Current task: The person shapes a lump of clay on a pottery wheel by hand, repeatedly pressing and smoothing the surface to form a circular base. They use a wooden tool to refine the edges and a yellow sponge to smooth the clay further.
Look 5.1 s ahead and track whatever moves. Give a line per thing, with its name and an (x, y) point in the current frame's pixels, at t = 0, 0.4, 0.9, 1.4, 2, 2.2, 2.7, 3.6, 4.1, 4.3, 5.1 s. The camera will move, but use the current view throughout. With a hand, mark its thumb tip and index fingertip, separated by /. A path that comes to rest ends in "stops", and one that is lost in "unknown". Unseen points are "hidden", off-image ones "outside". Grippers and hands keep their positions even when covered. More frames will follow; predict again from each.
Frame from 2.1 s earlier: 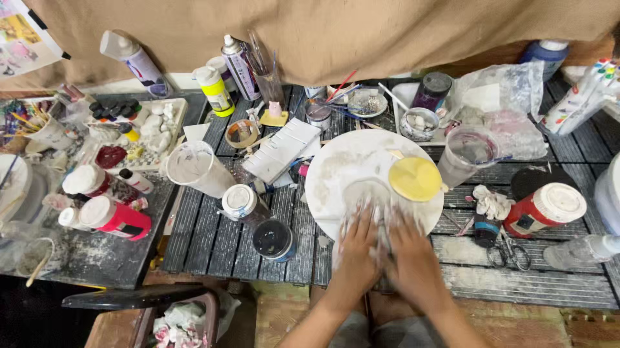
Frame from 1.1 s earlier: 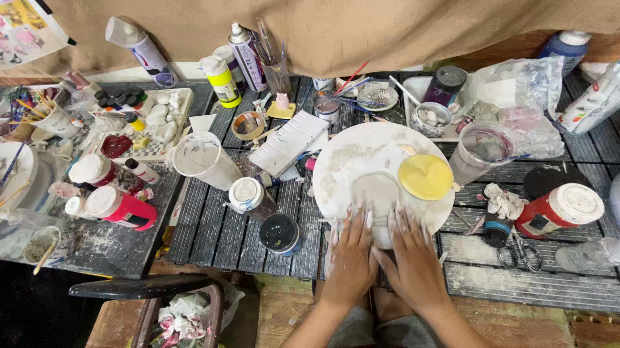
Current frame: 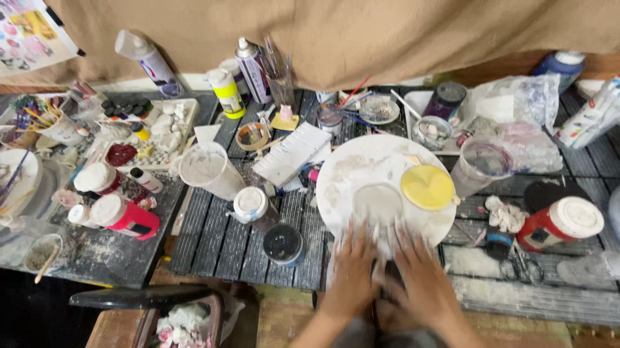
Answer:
thin gray clay coil: (384, 231) (384, 231) (376, 237) (373, 234) (370, 230) (369, 229) (372, 223) (384, 225) (388, 223) (388, 219) (395, 221)
left hand: (379, 258)/(380, 244) (371, 261)/(365, 234) (378, 259)/(376, 236) (374, 258)/(366, 226) (377, 264)/(362, 225) (376, 257)/(358, 220) (338, 240)/(334, 215) (344, 234)/(335, 218) (344, 233)/(347, 220) (344, 228)/(344, 216) (357, 222)/(355, 207)
right hand: (377, 266)/(391, 226) (387, 272)/(399, 232) (362, 271)/(380, 229) (365, 264)/(384, 230) (359, 270)/(383, 229) (360, 269)/(382, 224) (404, 242)/(408, 217) (430, 231)/(427, 213) (437, 225)/(437, 213) (443, 220)/(441, 207) (449, 210)/(443, 203)

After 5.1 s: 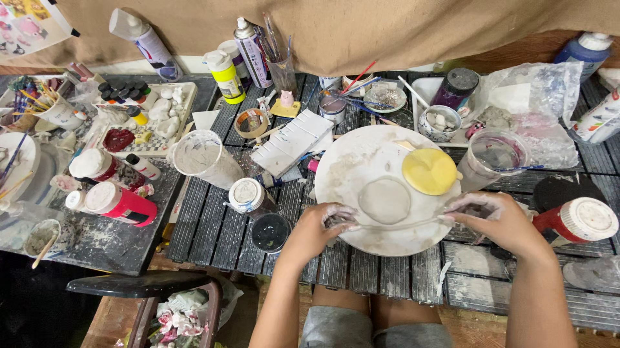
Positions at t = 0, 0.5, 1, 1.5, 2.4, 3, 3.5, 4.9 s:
thin gray clay coil: (395, 227) (391, 221) (383, 220) (382, 219) (383, 220) (382, 219) (384, 220) (379, 217)
left hand: (355, 227)/(353, 212) (356, 211)/(351, 193) (356, 194)/(351, 170) (350, 196)/(340, 189) (362, 209)/(364, 186) (354, 206)/(354, 185) (352, 211)/(351, 186) (358, 194)/(354, 185)
right hand: (452, 218)/(446, 210) (433, 195)/(433, 178) (410, 188)/(411, 175) (411, 191)/(411, 179) (402, 197)/(395, 179) (418, 200)/(414, 181) (418, 212)/(411, 187) (396, 196)/(408, 177)

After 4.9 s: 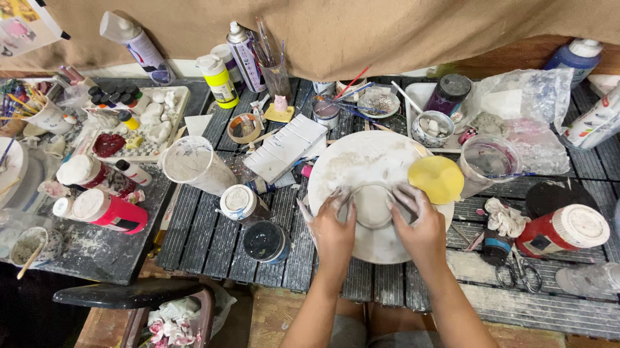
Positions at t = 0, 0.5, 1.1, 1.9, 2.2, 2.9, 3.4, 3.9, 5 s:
round yellow sponge: (435, 180) (437, 184) (439, 190) (431, 211) (429, 210) (422, 199) stops
left hand: (353, 202)/(349, 192) (353, 200)/(348, 188) (339, 193)/(338, 183) (334, 197)/(337, 182) (334, 201)/(335, 182) (342, 200)/(337, 183) (340, 201)/(339, 184) (346, 204)/(345, 182) (342, 196)/(344, 179)
right hand: (391, 204)/(403, 185) (382, 200)/(379, 184) (366, 189)/(357, 178) (366, 168)/(357, 172) (360, 169)/(353, 170) (365, 192)/(365, 178) (379, 190)/(378, 164) (393, 182)/(382, 161) (391, 185)/(393, 172)

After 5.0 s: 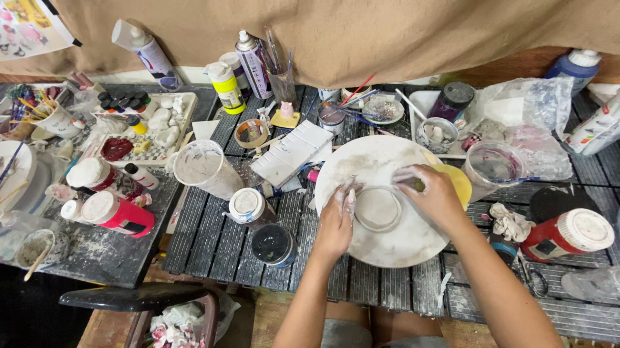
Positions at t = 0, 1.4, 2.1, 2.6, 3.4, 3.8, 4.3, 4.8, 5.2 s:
thin gray clay coil: (378, 229) (380, 230) (382, 231) (387, 232) (383, 177) (420, 170) (421, 238) (402, 246) (388, 236)
left hand: (349, 197)/(351, 182) (360, 204)/(352, 189) (366, 199)/(365, 192) (363, 201)/(360, 188) (367, 208)/(365, 196) (378, 192)/(377, 177) (372, 254)/(375, 235) (355, 250)/(354, 226) (384, 286)/(378, 250)
right hand: (397, 188)/(398, 176) (410, 198)/(409, 188) (393, 198)/(398, 193) (417, 216)/(420, 203) (415, 139)/(418, 132) (480, 138)/(485, 133) (482, 212)/(483, 203) (457, 237)/(460, 225) (392, 277)/(400, 245)

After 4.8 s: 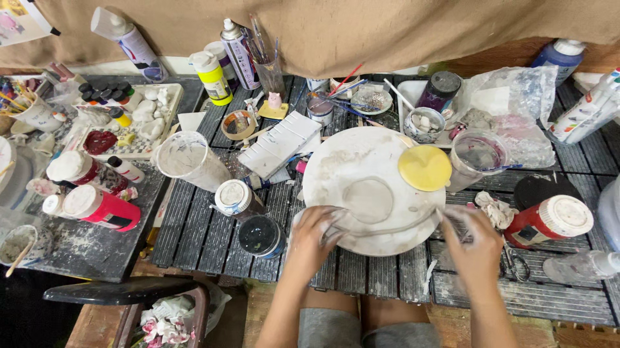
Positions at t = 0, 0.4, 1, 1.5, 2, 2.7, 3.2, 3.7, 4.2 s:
thin gray clay coil: (389, 231) (376, 222) (378, 238) (375, 230) hidden hidden hidden (392, 235) (390, 238)
left hand: (343, 236)/(342, 212) (372, 270)/(365, 235) (380, 280)/(368, 244) (377, 266)/(366, 225) (373, 261)/(361, 225) (370, 273)/(360, 237) (365, 260)/(357, 230) (387, 276)/(382, 240) (378, 262)/(371, 230)
right hand: (443, 221)/(446, 208) (380, 261)/(387, 230) (381, 270)/(388, 239) (374, 260)/(379, 227) (374, 266)/(378, 233) (371, 273)/(380, 240) (366, 266)/(371, 232) (444, 254)/(451, 229) (446, 235)/(449, 225)

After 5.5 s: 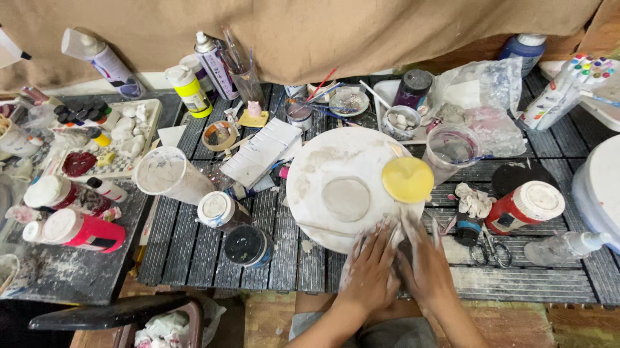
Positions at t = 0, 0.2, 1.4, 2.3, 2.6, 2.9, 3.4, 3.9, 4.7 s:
thin gray clay coil: (349, 234) (349, 236) hidden (343, 241) (335, 232) (348, 237) (353, 224) (355, 236) (352, 229)
left hand: (393, 274)/(391, 236) (397, 275)/(397, 235) (351, 260)/(338, 231) (341, 266)/(328, 233) (331, 254)/(321, 224) (333, 248)/(331, 225) (360, 267)/(354, 240) (355, 258)/(341, 231) (338, 237)/(319, 210)
right hand: (400, 249)/(407, 214) (404, 252)/(409, 218) (355, 260)/(361, 229) (336, 274)/(351, 240) (329, 271)/(343, 240) (364, 257)/(372, 224) (363, 262)/(371, 230) (366, 264)/(372, 225) (369, 251)/(373, 222)

